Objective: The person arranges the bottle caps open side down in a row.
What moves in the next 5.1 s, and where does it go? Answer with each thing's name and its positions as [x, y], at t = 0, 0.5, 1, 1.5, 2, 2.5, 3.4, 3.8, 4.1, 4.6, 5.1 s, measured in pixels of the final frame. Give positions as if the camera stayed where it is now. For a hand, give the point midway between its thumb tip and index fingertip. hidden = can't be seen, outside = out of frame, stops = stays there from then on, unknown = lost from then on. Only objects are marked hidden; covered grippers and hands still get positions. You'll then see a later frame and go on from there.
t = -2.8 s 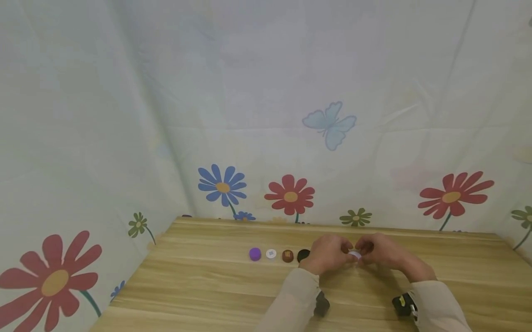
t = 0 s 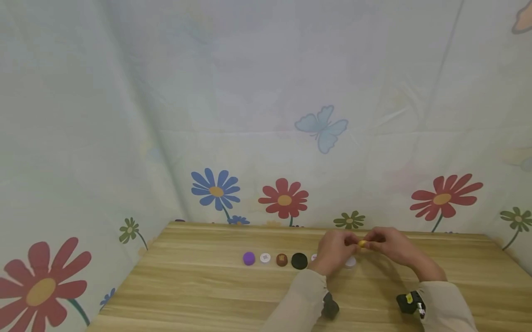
yellow bottle cap: [363, 243] [363, 242] [363, 245] [364, 245] [364, 249] [363, 254] [363, 259] stops
left hand: [352, 242] [352, 241] [354, 242] [354, 243] [354, 245] [354, 251] [355, 256] [355, 257] [354, 257] [355, 257] [357, 250]
right hand: [356, 243] [357, 241] [359, 241] [358, 245] [359, 247] [358, 252] [358, 257] [358, 258] [358, 258] [358, 258] [361, 255]

